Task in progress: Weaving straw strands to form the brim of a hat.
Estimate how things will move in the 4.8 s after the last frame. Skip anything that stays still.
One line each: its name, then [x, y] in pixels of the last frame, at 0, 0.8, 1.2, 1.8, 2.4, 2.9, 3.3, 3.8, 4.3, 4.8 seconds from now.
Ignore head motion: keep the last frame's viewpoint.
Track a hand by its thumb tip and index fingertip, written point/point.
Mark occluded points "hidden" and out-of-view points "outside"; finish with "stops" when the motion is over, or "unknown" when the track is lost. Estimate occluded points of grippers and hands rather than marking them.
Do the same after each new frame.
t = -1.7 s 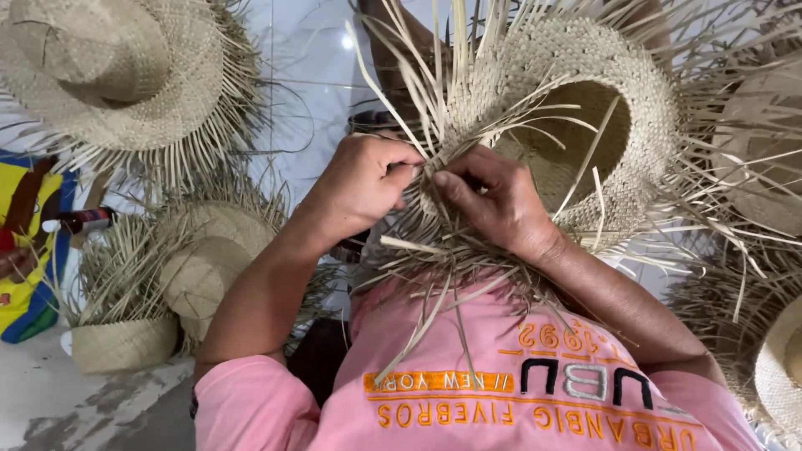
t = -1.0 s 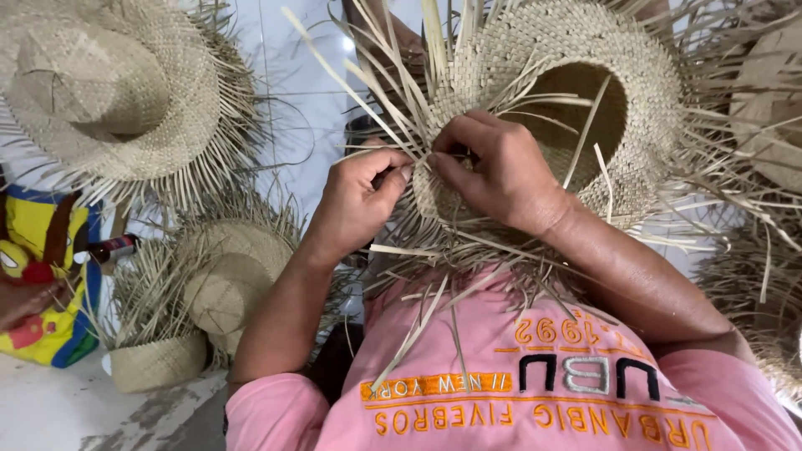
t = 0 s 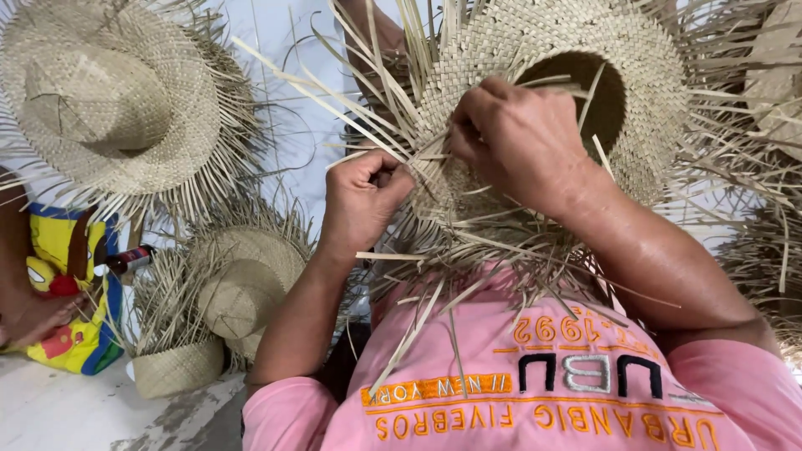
left hand: [408, 181]/[410, 182] [406, 178]/[410, 180] [407, 178]/[415, 173] [412, 169]/[418, 172] [417, 175]/[410, 181] [410, 169]/[410, 160] [414, 175]/[414, 174] [410, 166]/[417, 175] [413, 167]/[413, 179] [414, 161]/[416, 173]
right hand: [463, 126]/[473, 126] [439, 134]/[445, 124] [423, 194]/[425, 196] [435, 179]/[452, 187] [410, 156]/[405, 171] [419, 156]/[415, 150] [402, 148]/[408, 148] [400, 157]/[404, 153] [436, 210]/[435, 210] [442, 184]/[438, 184]

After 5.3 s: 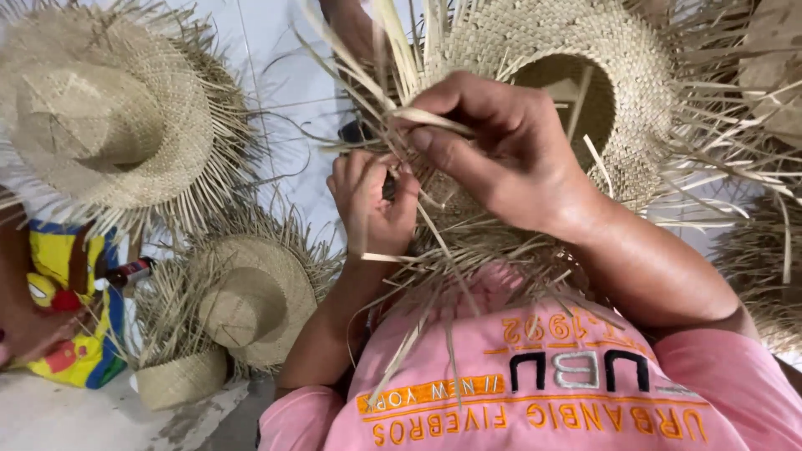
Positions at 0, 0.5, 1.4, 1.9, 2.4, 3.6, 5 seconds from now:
partly woven straw hat with loose strands: [546, 110] [553, 110] [545, 116] [531, 106] [520, 110] [509, 114] [509, 112]
left hand: [410, 176]/[404, 161] [412, 167]/[405, 169] [424, 177]/[407, 175] [418, 182]/[419, 171] [413, 182]/[402, 170] [392, 177]/[396, 183] [401, 181]/[400, 183]
right hand: [421, 146]/[401, 129] [421, 141]/[409, 140] [484, 212]/[471, 204] [423, 172]/[404, 157] [444, 184]/[436, 172] [374, 251]/[357, 240] [516, 85]/[522, 79]

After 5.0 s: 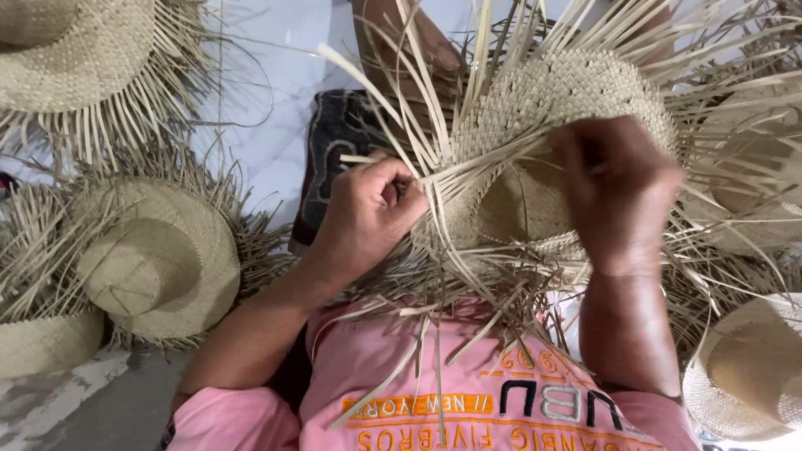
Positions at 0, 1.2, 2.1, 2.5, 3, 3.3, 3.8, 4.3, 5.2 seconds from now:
partly woven straw hat with loose strands: [554, 169] [562, 164] [575, 163] [570, 165] [565, 162] [572, 163] [579, 164] [574, 158] [566, 163]
left hand: [419, 198]/[415, 199] [423, 187]/[431, 188] [428, 197]/[428, 187] [429, 198]/[436, 176] [428, 180]/[424, 191] [433, 176]/[432, 195] [436, 196]/[436, 169] [427, 192]/[427, 173] [443, 177]/[431, 194]
right hand: [555, 143]/[567, 141] [462, 278]/[460, 283] [467, 204]/[454, 208] [442, 191]/[440, 174] [465, 243]/[467, 241] [455, 214]/[459, 215] [481, 173]/[463, 166] [446, 182]/[440, 165] [594, 331]/[599, 357]

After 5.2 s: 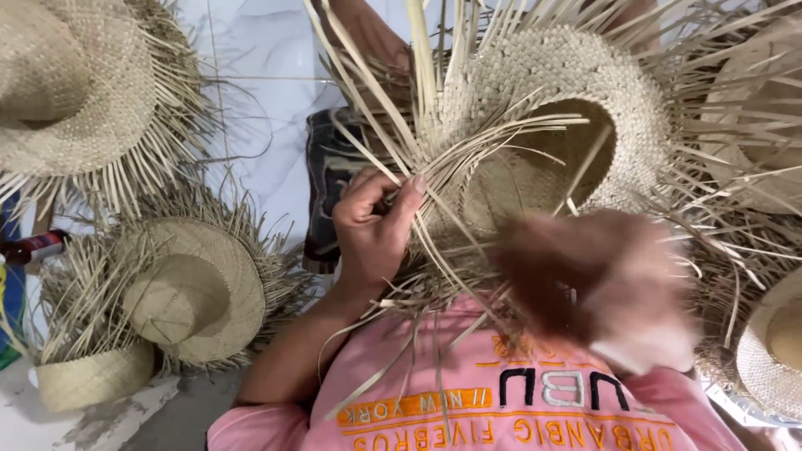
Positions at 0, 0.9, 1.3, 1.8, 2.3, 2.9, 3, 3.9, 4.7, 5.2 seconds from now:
left hand: [422, 180]/[415, 199] [414, 180]/[421, 176] [410, 189]/[400, 199] [391, 192]/[397, 199] [396, 197]/[407, 197] [394, 192]/[403, 198] [395, 192]/[404, 199] [405, 199]/[402, 195] [408, 195]/[412, 196] [408, 193]/[416, 200]
right hand: [562, 324]/[571, 350] [417, 202]/[417, 167] [390, 243]/[375, 239] [413, 232]/[402, 222] [405, 222]/[416, 218] [434, 184]/[434, 182] [435, 188]/[431, 186] [517, 113]/[526, 123] [421, 223]/[418, 222] [424, 219]/[436, 224]

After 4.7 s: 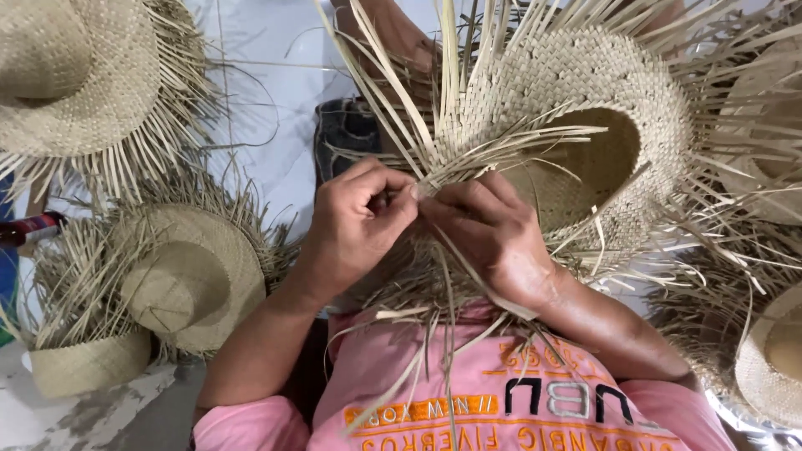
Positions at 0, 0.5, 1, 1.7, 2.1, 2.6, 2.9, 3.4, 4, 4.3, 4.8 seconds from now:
left hand: [416, 193]/[420, 194] [416, 191]/[424, 199] [425, 203]/[425, 204] [417, 206]/[418, 186] [422, 194]/[424, 195] [423, 187]/[423, 199] [427, 200]/[424, 192] [433, 194]/[420, 175] [424, 188]/[414, 187] [423, 175]/[419, 197] [435, 181]/[424, 194]
right hand: [429, 222]/[426, 221] [432, 218]/[443, 223] [444, 195]/[432, 217] [436, 204]/[429, 188] [453, 235]/[451, 232] [451, 199]/[446, 206] [458, 172]/[444, 178] [433, 182]/[427, 163] [447, 205]/[435, 195] [458, 220]/[448, 216] [423, 275]/[424, 270]

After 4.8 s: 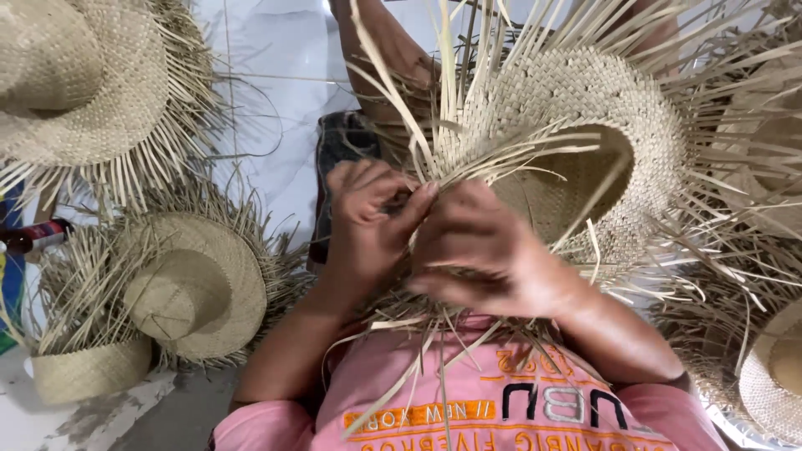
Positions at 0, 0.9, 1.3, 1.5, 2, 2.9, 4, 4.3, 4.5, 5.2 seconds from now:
partly woven straw hat with loose strands: [560, 168] [561, 168] [550, 168] [551, 167] [546, 171] [555, 165] [570, 162] [571, 163] [574, 161] [580, 168]
left hand: [436, 188]/[424, 200] [411, 216]/[391, 200] [432, 213]/[431, 206] [439, 205]/[439, 198] [449, 204]/[462, 183] [315, 261]/[320, 221] [402, 209]/[418, 205] [410, 214]/[423, 211] [413, 207]/[426, 205] [410, 190]/[419, 192]
right hand: [422, 280]/[423, 276] [429, 226]/[430, 204] [436, 217]/[431, 184] [451, 209]/[440, 191] [448, 212]/[447, 200] [385, 307]/[363, 286] [435, 236]/[435, 234] [425, 240]/[453, 245] [435, 248]/[437, 244] [446, 209]/[437, 203]

